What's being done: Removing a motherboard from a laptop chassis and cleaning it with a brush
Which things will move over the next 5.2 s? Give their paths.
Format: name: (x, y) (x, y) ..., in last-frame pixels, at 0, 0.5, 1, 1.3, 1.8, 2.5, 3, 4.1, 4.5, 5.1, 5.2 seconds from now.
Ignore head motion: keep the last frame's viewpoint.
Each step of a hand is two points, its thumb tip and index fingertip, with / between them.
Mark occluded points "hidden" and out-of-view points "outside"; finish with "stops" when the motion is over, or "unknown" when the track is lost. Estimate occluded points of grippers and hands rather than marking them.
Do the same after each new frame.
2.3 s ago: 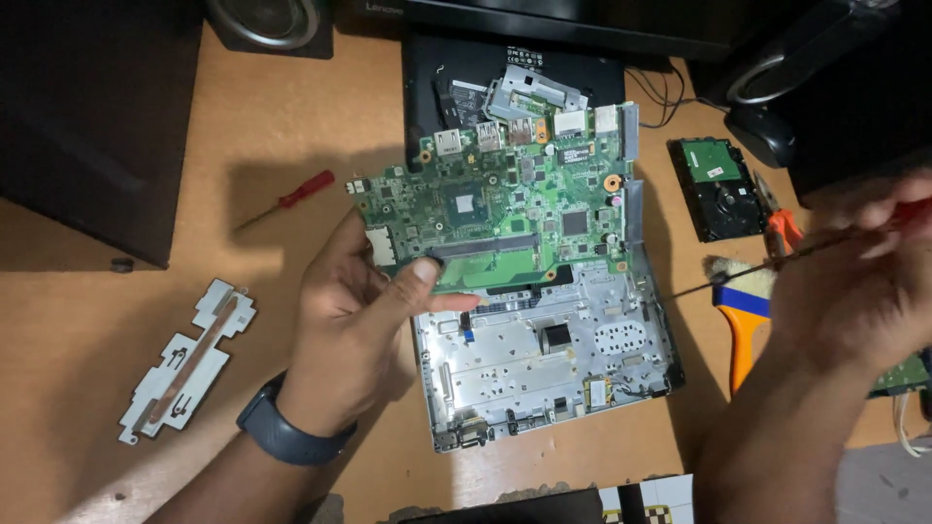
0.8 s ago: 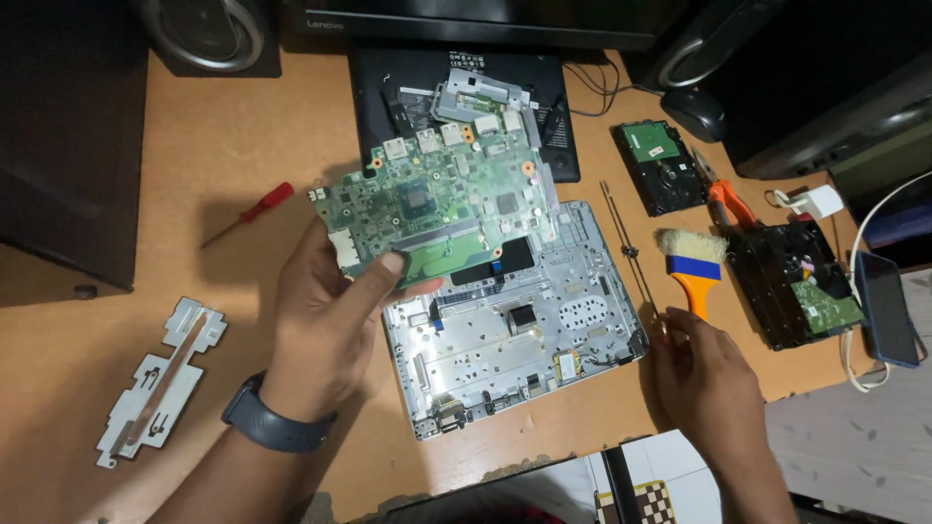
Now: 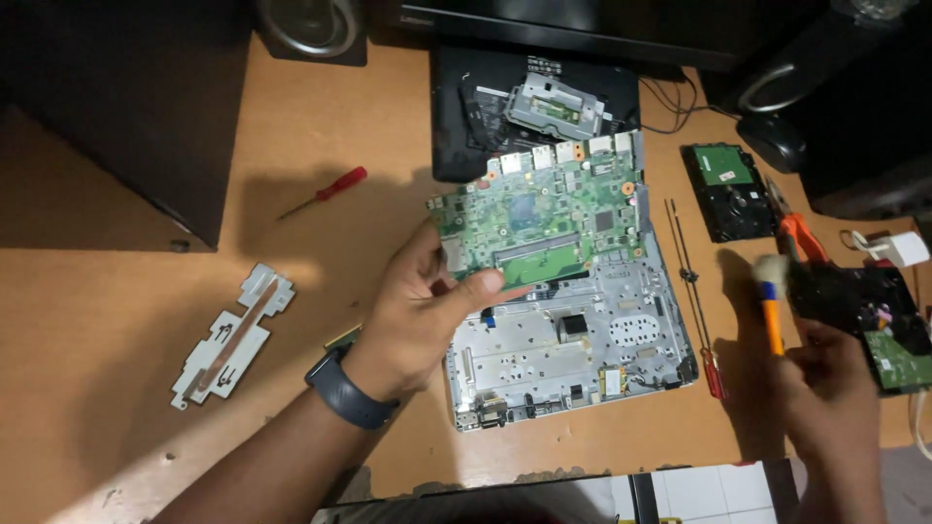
green laptop motherboard: (540, 217) (522, 206) (501, 186) (514, 188) (535, 202) (543, 232) (543, 235) (544, 220) (538, 221) (543, 221) (546, 220)
orange-handled paintbrush with blue band: (773, 323) (800, 341) (664, 358) (680, 283) (611, 358) (674, 327) (694, 287) (652, 342) (637, 300) (772, 250) (771, 286)
left hand: (502, 276)/(491, 200) (476, 259)/(459, 169) (476, 267)/(454, 174) (468, 258)/(474, 183) (480, 262)/(484, 208) (497, 293)/(511, 220) (502, 300)/(511, 221) (498, 300)/(506, 215) stops
right hand: (785, 359)/(797, 325) (804, 361)/(815, 341) (648, 356)/(657, 329) (659, 281)/(691, 261) (649, 343)/(619, 331) (635, 333)/(632, 325) (658, 327)/(649, 305) (634, 362)/(622, 320) (659, 364)/(632, 322) (766, 273)/(754, 255) (771, 306)/(741, 272)

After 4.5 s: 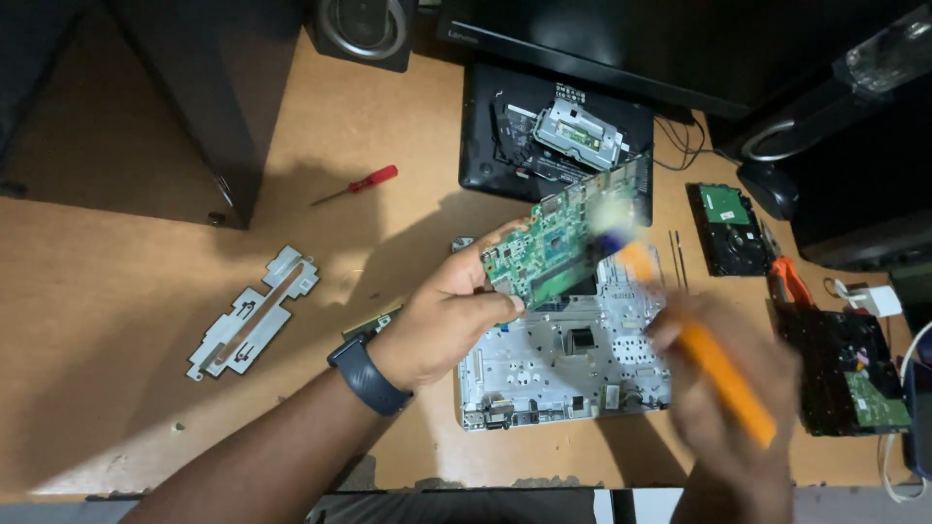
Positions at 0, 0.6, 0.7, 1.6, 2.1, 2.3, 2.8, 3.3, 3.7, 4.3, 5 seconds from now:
orange-handled paintbrush with blue band: (674, 313) (794, 282) (795, 313) (768, 332) (668, 378) (629, 364) (659, 398) (648, 365) (696, 377) (680, 357) (717, 368)
left hand: (522, 303)/(537, 222) (523, 304)/(538, 224) (523, 301)/(536, 224) (523, 306)/(543, 222) (520, 303)/(537, 225) (515, 312)/(540, 227) (520, 309)/(547, 231) (519, 312)/(549, 233) (527, 305)/(556, 231) (523, 308)/(550, 229) (515, 310)/(537, 229)
right hand: (688, 374)/(661, 336) (784, 303)/(773, 286) (789, 332)/(763, 300) (777, 351)/(763, 316) (655, 379)/(627, 346) (626, 385)/(606, 343) (647, 393)/(622, 367) (643, 369)/(636, 349) (675, 386)/(653, 342) (667, 382)/(646, 355) (699, 382)/(685, 337)

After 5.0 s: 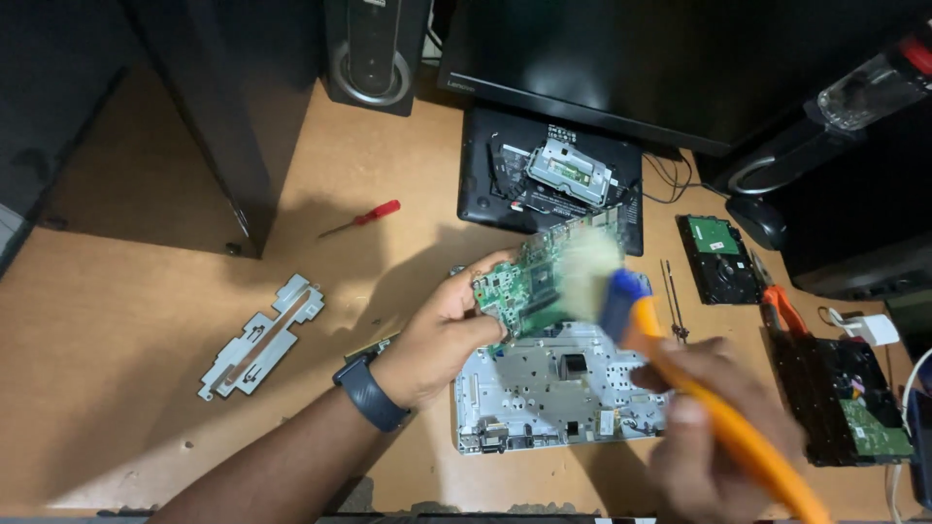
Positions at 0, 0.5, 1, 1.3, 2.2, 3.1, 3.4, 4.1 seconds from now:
orange-handled paintbrush with blue band: (684, 378) (725, 383) (664, 386) (694, 403) (678, 411) (668, 385) (726, 351) (712, 350)
left hand: (506, 330)/(526, 255) (505, 316)/(507, 246) (505, 297)/(494, 242) (506, 287)/(490, 237) (504, 283)/(489, 239) (505, 282)/(497, 250) (510, 286)/(505, 262) (506, 284)/(509, 273)
right hand: (668, 391)/(657, 350) (725, 384)/(695, 348) (664, 383)/(638, 357) (695, 396)/(660, 367) (676, 403)/(647, 375) (669, 360)/(658, 385) (709, 344)/(689, 340) (705, 342)/(691, 340)

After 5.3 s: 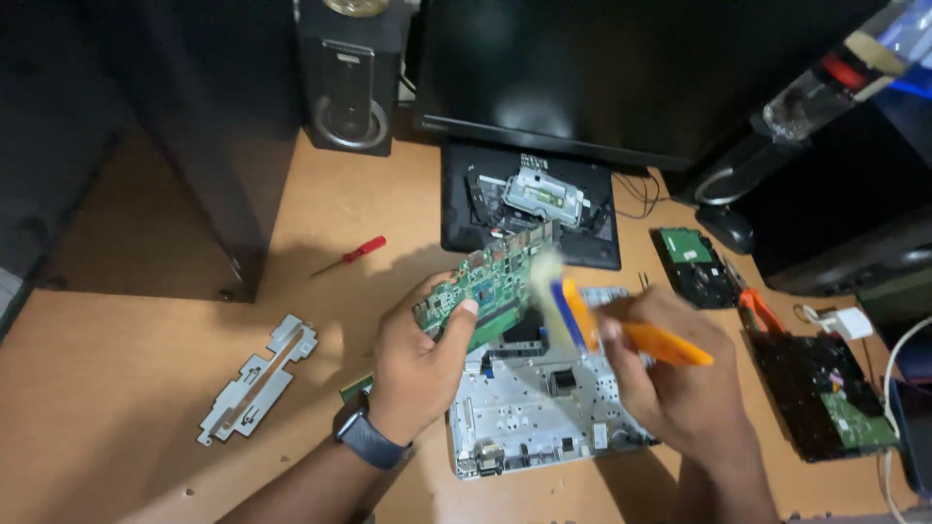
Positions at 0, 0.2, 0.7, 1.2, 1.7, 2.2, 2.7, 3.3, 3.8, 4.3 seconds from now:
green laptop motherboard: (491, 287) (498, 292) (492, 296) (502, 287) (532, 302) stops
orange-handled paintbrush with blue band: (615, 326) (726, 334) (635, 319) (655, 362) (762, 374) (705, 397) (799, 389) (790, 396) (651, 374) (650, 390)
left hand: (464, 298)/(466, 285) (470, 302)/(465, 281) (470, 304)/(467, 286) (471, 301)/(478, 293) (496, 341)/(515, 303) (491, 348)/(530, 304) (467, 374)/(537, 312) (466, 355)/(552, 329) (466, 370)/(548, 323) (494, 369)/(536, 313)
right hand: (636, 331)/(625, 327) (713, 337)/(699, 306) (623, 337)/(620, 330) (644, 345)/(634, 339) (752, 385)/(739, 350) (714, 385)/(688, 384) (780, 397)/(756, 369) (766, 389)/(743, 355) (665, 398)/(657, 369) (649, 430)/(653, 377)

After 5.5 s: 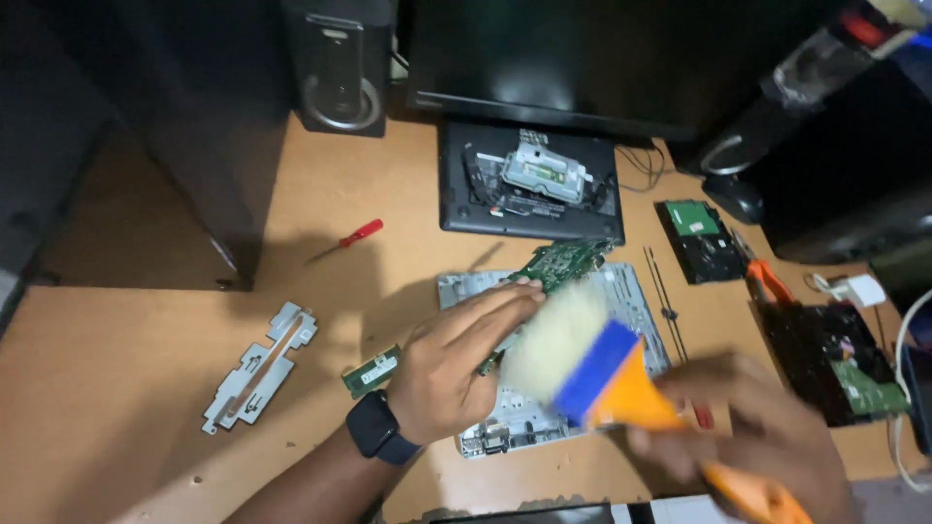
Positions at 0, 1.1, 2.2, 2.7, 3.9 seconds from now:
orange-handled paintbrush with blue band: (663, 425) (704, 408) (720, 348) (696, 388) (766, 343)
right hand: (661, 442)/(655, 413) (716, 438)/(706, 378) (708, 363)/(705, 346) (708, 387)/(703, 366) (750, 333)/(744, 314)

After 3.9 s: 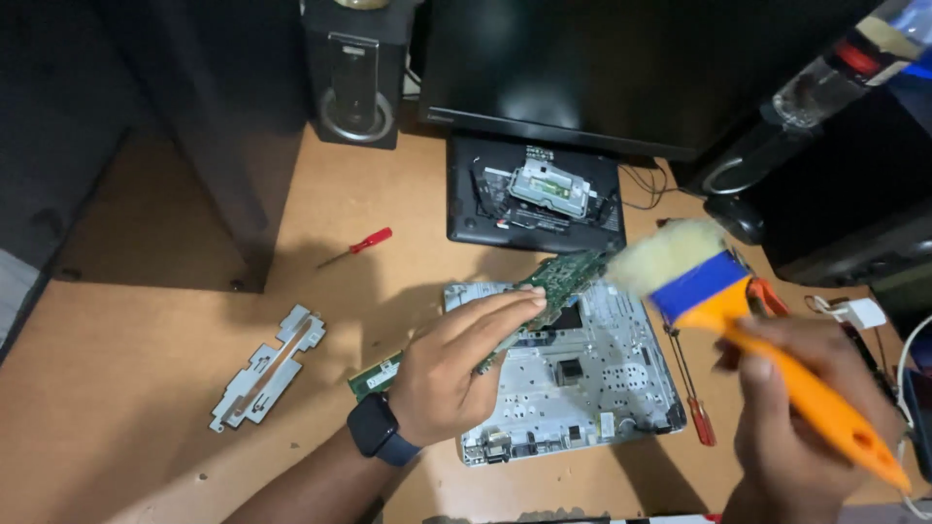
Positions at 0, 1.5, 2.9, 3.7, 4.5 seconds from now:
green laptop motherboard: (542, 291) (535, 291) (513, 269) stops
orange-handled paintbrush with blue band: (757, 346) (720, 343) (589, 404) (639, 360) (655, 324)
left hand: (486, 340)/(535, 305) (497, 324)/(524, 287) (479, 291)/(484, 262) stops
right hand: (742, 337)/(736, 319) (701, 349)/(703, 336) (586, 419)/(551, 390) (630, 375)/(615, 356) (639, 347)/(634, 324)

